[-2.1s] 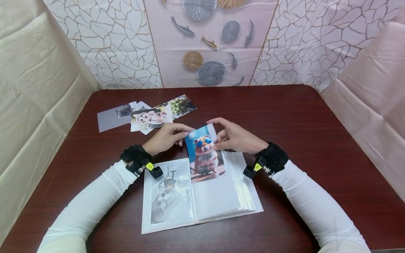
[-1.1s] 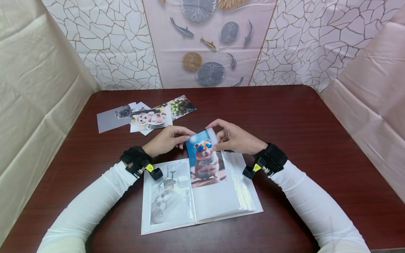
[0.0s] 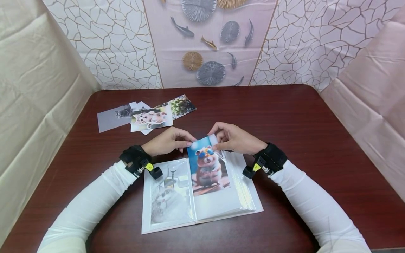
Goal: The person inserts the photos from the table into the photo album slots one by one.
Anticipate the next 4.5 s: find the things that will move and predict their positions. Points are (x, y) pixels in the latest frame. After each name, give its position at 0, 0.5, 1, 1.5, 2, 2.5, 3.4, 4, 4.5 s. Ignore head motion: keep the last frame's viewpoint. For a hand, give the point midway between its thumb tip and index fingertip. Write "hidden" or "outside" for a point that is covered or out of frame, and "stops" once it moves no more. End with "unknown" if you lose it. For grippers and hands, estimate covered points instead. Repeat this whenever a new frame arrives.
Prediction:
photo of hamster in sunglasses: (208, 165) (209, 168) (210, 170) (211, 175) (210, 177) (210, 178) stops
left hand: (198, 143) (198, 146) (199, 149) (199, 151) (200, 152) (199, 153) (202, 154) stops

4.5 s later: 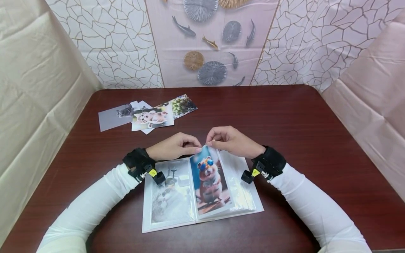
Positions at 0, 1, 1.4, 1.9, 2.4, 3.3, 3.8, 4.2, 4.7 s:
photo of hamster in sunglasses: (210, 180) (195, 178) hidden hidden hidden hidden hidden hidden hidden
left hand: (205, 151) (192, 152) (183, 152) (174, 155) (173, 165) (157, 132) (141, 122) stops
right hand: (212, 144) (205, 151) (207, 158) (208, 157) (211, 154) stops

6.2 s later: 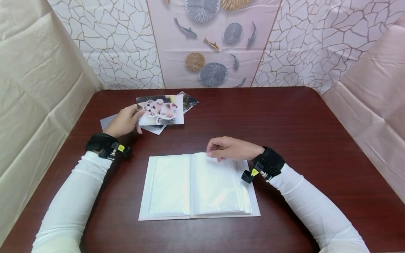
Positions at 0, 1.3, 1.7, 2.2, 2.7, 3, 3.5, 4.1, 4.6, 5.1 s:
photo of light tabby kitten: (161, 110) (173, 136) (175, 144) (174, 145) (172, 142) (174, 134) (182, 124) stops
left hand: (150, 112) (165, 122) (170, 125) (170, 125) (164, 118) (163, 130) (171, 153) (170, 157) stops
right hand: (212, 155) (207, 144) (195, 136) (186, 135) (190, 135) (193, 128) (201, 121) stops

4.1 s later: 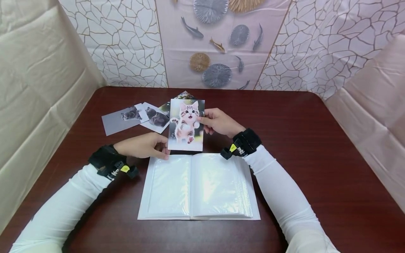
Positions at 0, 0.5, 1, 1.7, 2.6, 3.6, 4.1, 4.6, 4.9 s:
photo of light tabby kitten: (187, 124) (186, 126) (186, 127) (186, 126) (182, 126) (175, 129) (175, 130) stops
left hand: (173, 157) (173, 158) (173, 156) (175, 158) (165, 156) (165, 149) (166, 147) (169, 144) (171, 141)
right hand: (204, 122) (203, 123) (203, 124) (203, 123) (202, 124) (196, 127) (196, 131) stops

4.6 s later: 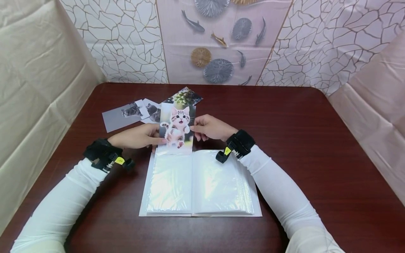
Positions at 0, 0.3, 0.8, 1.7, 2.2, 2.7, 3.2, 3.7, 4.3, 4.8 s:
photo of light tabby kitten: (177, 129) (176, 131) (176, 133) (176, 137) (175, 142) (175, 147) (174, 149) (174, 152) (174, 156) (174, 159)
right hand: (198, 132) (196, 130) (193, 115) (193, 119) (192, 123) (191, 127) (192, 129) (191, 130) (192, 133) (192, 136)

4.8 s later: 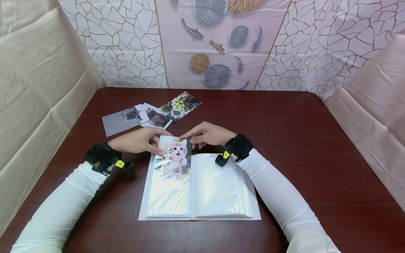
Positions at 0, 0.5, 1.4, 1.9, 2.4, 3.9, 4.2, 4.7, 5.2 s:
photo of light tabby kitten: (173, 162) (173, 163) (173, 168) (173, 172) (173, 176) (171, 186) stops
left hand: (173, 145) (174, 146) (174, 148) (173, 150) (174, 151) (161, 131) (142, 121) (120, 119) (115, 120)
right hand: (191, 139) (191, 140) (190, 145) (190, 148) (190, 151) (193, 153) (202, 154) (214, 159) (225, 159)

